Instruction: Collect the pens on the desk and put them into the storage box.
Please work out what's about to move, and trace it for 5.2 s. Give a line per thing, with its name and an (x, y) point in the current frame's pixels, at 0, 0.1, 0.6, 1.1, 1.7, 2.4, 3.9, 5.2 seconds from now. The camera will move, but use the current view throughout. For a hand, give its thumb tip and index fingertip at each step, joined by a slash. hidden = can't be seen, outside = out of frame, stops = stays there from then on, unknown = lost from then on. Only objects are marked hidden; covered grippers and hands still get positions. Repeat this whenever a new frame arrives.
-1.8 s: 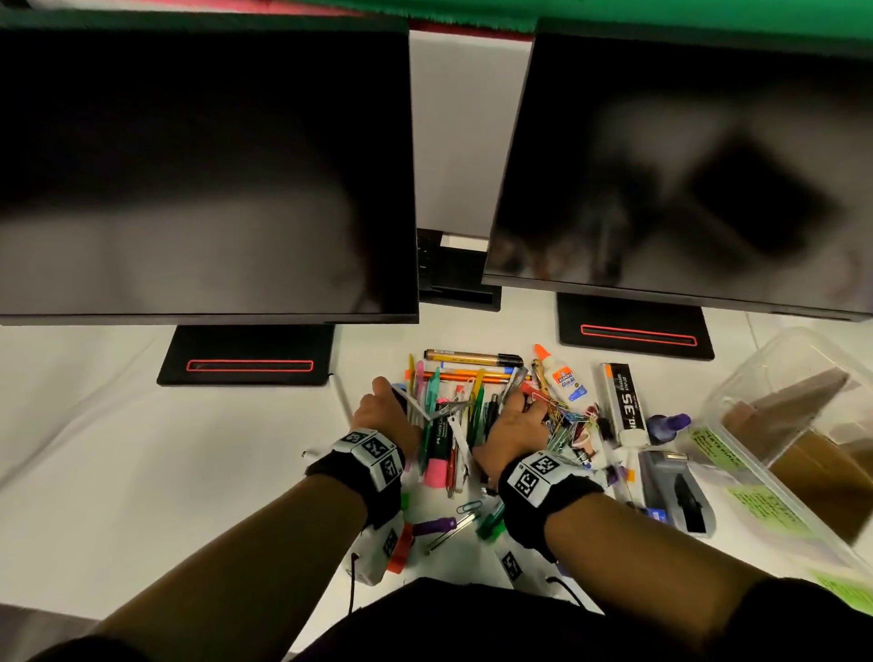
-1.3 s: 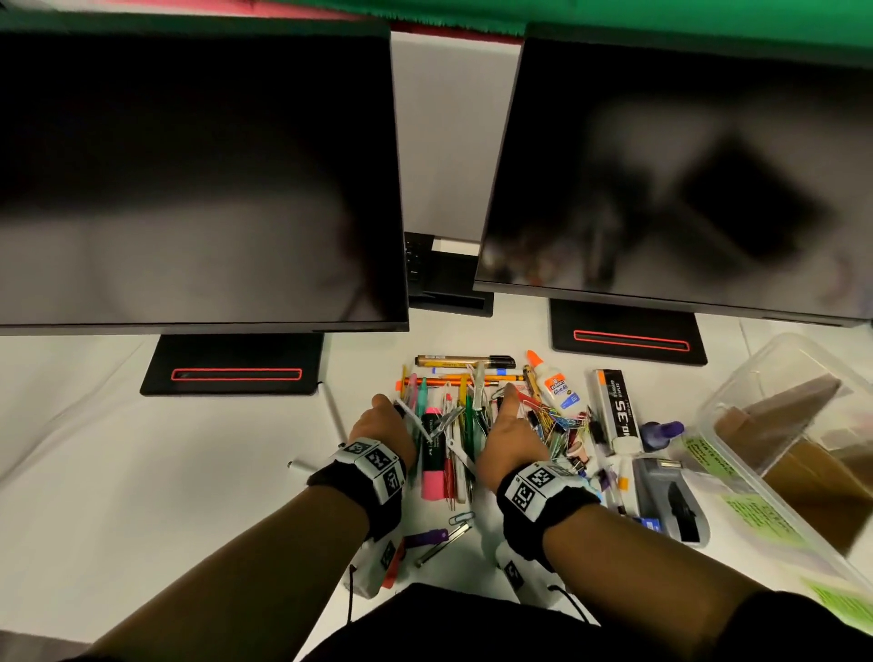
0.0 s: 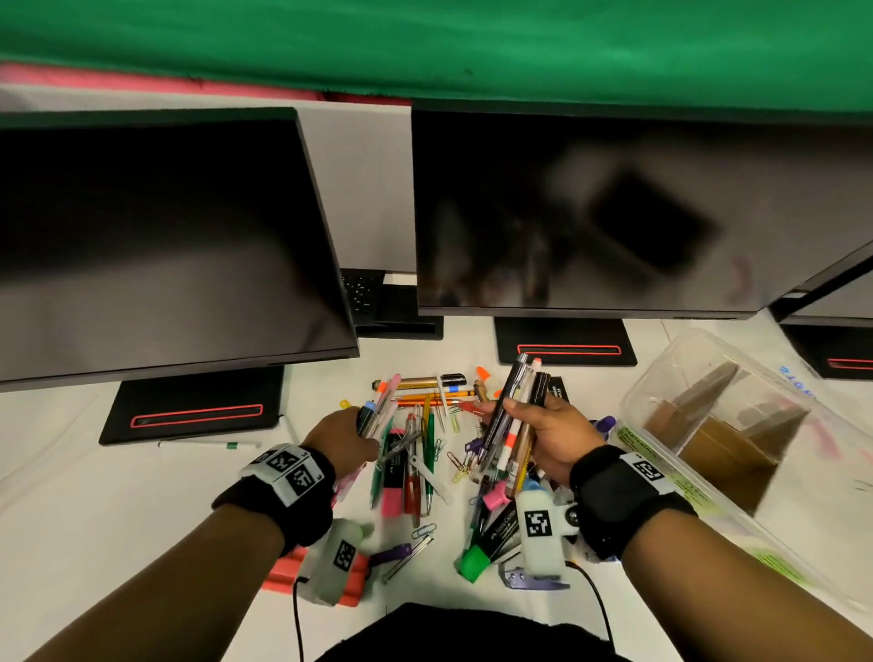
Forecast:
bunch of dark pens and markers: (513, 420) (520, 420) (539, 434) (588, 424) (600, 450) (685, 407) hidden hidden
bunch of pink, white and blue pens: (371, 423) (385, 421) (456, 426) (499, 410) (505, 454) (634, 378) (671, 399) (642, 408)
left hand: (376, 446)/(370, 437) (391, 441)/(383, 436) (468, 444)/(469, 436) (500, 433)/(498, 428) (497, 472)/(492, 467) (668, 404)/(657, 383) (681, 404)/(668, 373) (495, 526)/(463, 503)
right hand: (503, 403)/(492, 395) (512, 400)/(498, 397) (537, 406)/(513, 412) (576, 399)/(563, 404) (575, 441)/(580, 442) (664, 378)/(651, 383) (712, 500)/(664, 466) (565, 463)/(558, 442)

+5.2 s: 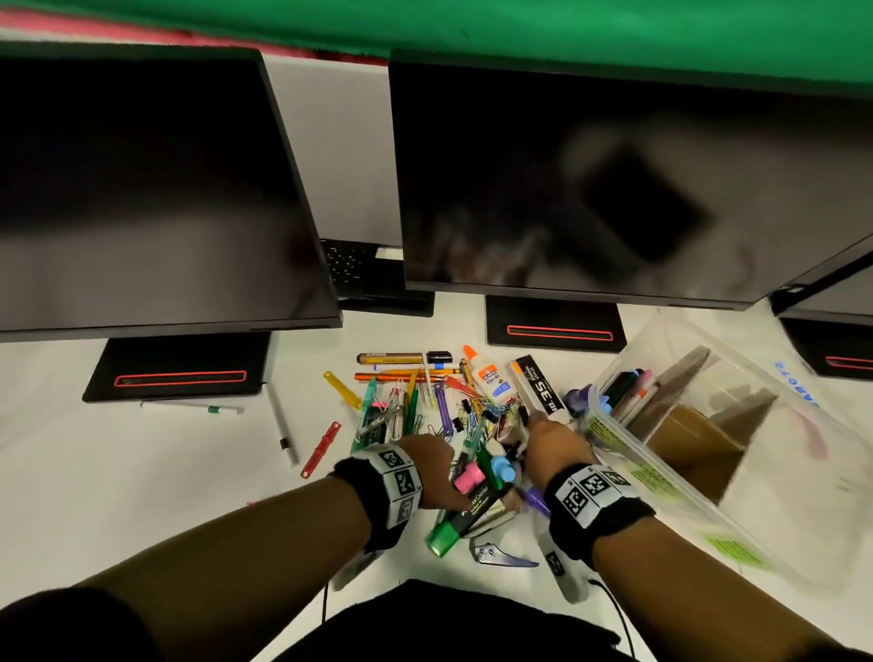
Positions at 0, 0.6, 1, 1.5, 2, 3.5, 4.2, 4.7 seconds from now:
green and black highlighter: (461, 519) hidden hidden hidden hidden (433, 394) (564, 348) (642, 364)
bunch of black pens: hidden (504, 420) (477, 430) (492, 443) (471, 479) (510, 419) (659, 374) hidden
left hand: (468, 501)/(438, 478) (446, 495)/(446, 441) (432, 478)/(446, 438) (427, 453)/(447, 389) (444, 468)/(449, 449) (444, 412)/(427, 406) (590, 367)/(584, 360) (646, 390)/(637, 380)
right hand: (544, 444)/(539, 423) (519, 436)/(513, 433) (507, 438)/(488, 427) (520, 463)/(510, 447) (501, 484)/(485, 471) (517, 431)/(518, 425) (641, 362)/(632, 379) (659, 475)/(642, 463)

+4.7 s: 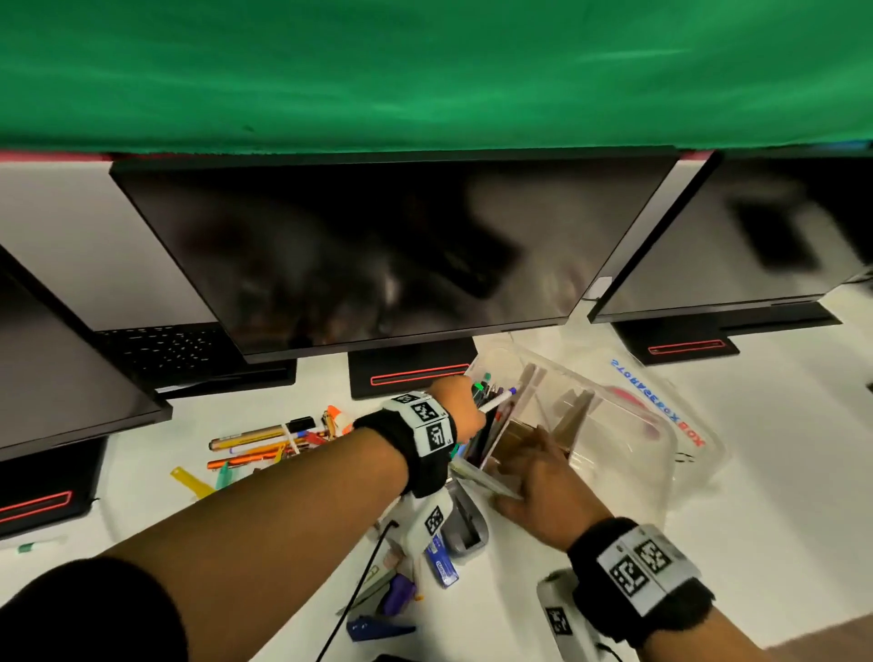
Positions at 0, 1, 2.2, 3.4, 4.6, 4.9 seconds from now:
green and black highlighter: (480, 390) (471, 413) stops
bunch of orange and yellow pencils and pens: (259, 445) (259, 445) (234, 454) (254, 479) (317, 416) (332, 421)
bunch of teal and white pens: hidden hidden (226, 487) (127, 502) (83, 521) (164, 484)
left hand: (477, 416)/(474, 407) (229, 489)/(244, 478) (222, 505)/(217, 506) (127, 533)/(119, 507) (54, 535)/(57, 531) (143, 487)/(145, 479)
right hand: (487, 497)/(487, 486) (369, 478)/(372, 462) (264, 459)/(261, 440) (274, 501)/(287, 500) (325, 439)/(341, 432) (346, 447)/(363, 442)

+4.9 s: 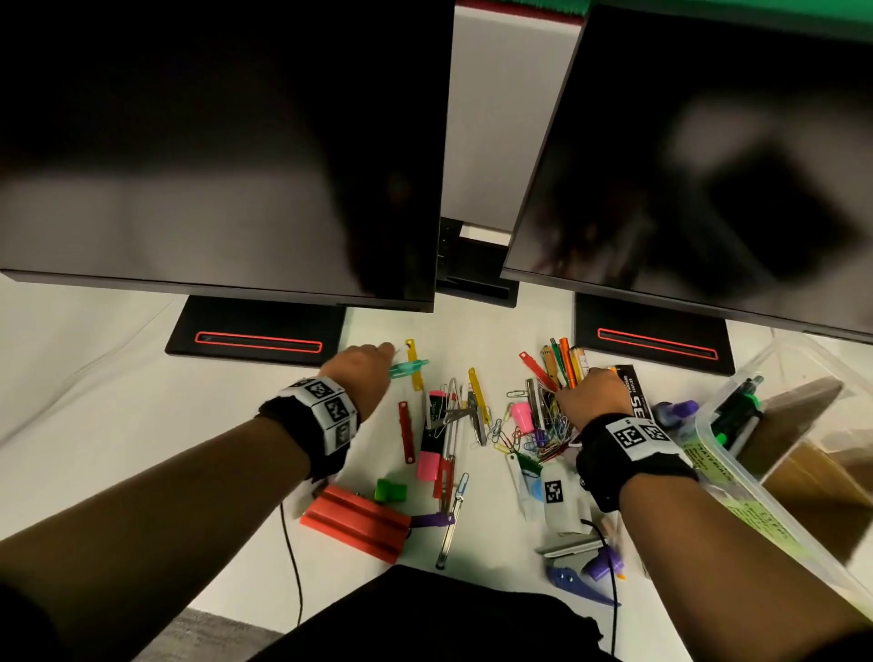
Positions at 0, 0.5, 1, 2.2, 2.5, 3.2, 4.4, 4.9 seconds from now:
clear plastic storage box with dividers: (798, 457) (798, 457) (798, 457) (798, 457) (798, 457) (769, 465) (770, 462) (787, 468)
bunch of orange and yellow pencils and pens: (566, 366) (539, 378) (521, 396) (804, 399) (758, 419) hidden hidden hidden
bunch of teal and white pens: (402, 369) (464, 406) (468, 411) (567, 361) (653, 353) (785, 409) (814, 416) (782, 397)
left hand: (389, 365)/(386, 358) (452, 419)/(446, 408) (466, 431)/(445, 417) (579, 377)/(553, 375) (654, 372)/(638, 385) (773, 439)/(747, 405) (783, 451)/(766, 427) (784, 430)/(763, 382)
right hand: (567, 395)/(580, 395) (547, 398)/(552, 394) (531, 418)/(539, 411) (752, 404)/(744, 410) (775, 381)/(763, 400) (787, 553)/(754, 518) (764, 526)/(756, 502) (770, 519)/(758, 509)

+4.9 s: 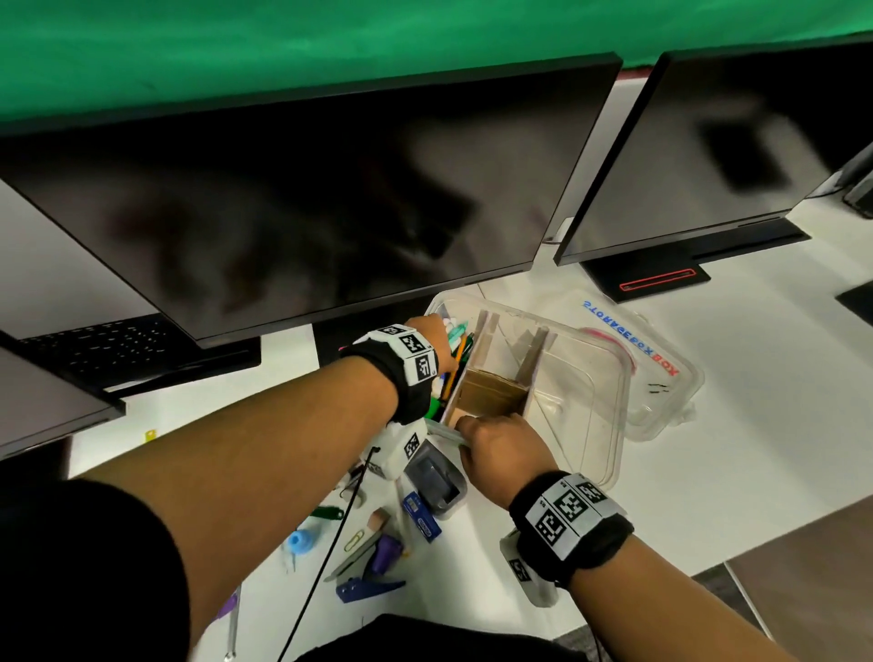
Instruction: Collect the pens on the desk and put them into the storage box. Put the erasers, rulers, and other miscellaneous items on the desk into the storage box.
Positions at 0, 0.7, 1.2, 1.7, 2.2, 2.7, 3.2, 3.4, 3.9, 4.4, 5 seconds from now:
bunch of teal and white pens: (454, 341) (424, 374) stops
pink and black highlighter: (157, 547) (157, 547) (157, 547) (157, 547) (157, 547) (157, 547) (157, 547) (157, 547) (149, 541) (171, 521) (277, 425)
bunch of white-yellow and red pencils: hidden hidden hidden hidden (335, 460) (286, 463) (259, 493) (236, 490) (182, 531) (230, 481) (307, 412)
left hand: (456, 367)/(438, 336) (314, 409)/(331, 409) (305, 497)/(311, 495) (324, 475)/(323, 462) (281, 482)/(276, 479) (219, 483)/(230, 482) (219, 501)/(233, 492) (153, 491)/(160, 487) (152, 546)/(137, 541) (170, 541)/(162, 539) (285, 446)/(275, 447)
right hand: (459, 442)/(460, 437) (388, 435)/(386, 433) (373, 477)/(373, 457) (345, 477)/(341, 467) (346, 476)/(351, 459) (292, 462)/(299, 463) (257, 508)/(265, 495) (231, 494)/(242, 480) (195, 530)/(191, 527) (216, 492)/(235, 483) (274, 417)/(278, 434)

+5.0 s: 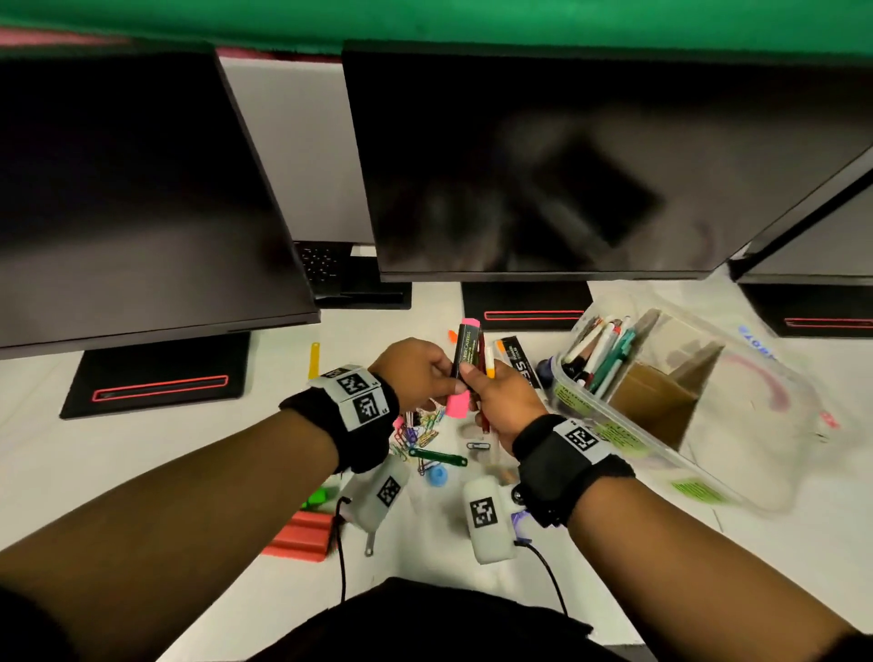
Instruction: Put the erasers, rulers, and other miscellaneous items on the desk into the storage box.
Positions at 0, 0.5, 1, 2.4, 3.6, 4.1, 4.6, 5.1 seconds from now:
clear plastic storage box with dividers: (679, 396) (679, 396) (675, 383) (662, 355) (674, 385) (662, 379) (668, 384) (668, 384)
pink and black highlighter: (464, 366) (607, 322) hidden (562, 343) stops
bunch of white-yellow and red pencils: (487, 362) (648, 304) hidden hidden hidden hidden hidden hidden
grey hole punch: (566, 449) (566, 449) hidden (552, 440) (715, 397) (688, 404) hidden hidden
red ridged plastic holder: (300, 535) (300, 535) (291, 538) hidden hidden hidden (373, 462) (353, 466)
left hand: (465, 386)/(456, 385) (387, 481)/(390, 447) (305, 533)/(340, 473) (483, 384)/(493, 373) (555, 405)/(570, 414) (549, 406)/(572, 409) (425, 373)/(439, 369) (373, 463)/(368, 440)
right hand: (457, 358)/(455, 374) (611, 317)/(606, 331) (558, 341)/(594, 323) (551, 430)/(555, 429) (709, 377)/(718, 403) (688, 428)/(685, 436) (532, 353)/(521, 349) (479, 391)/(507, 352)

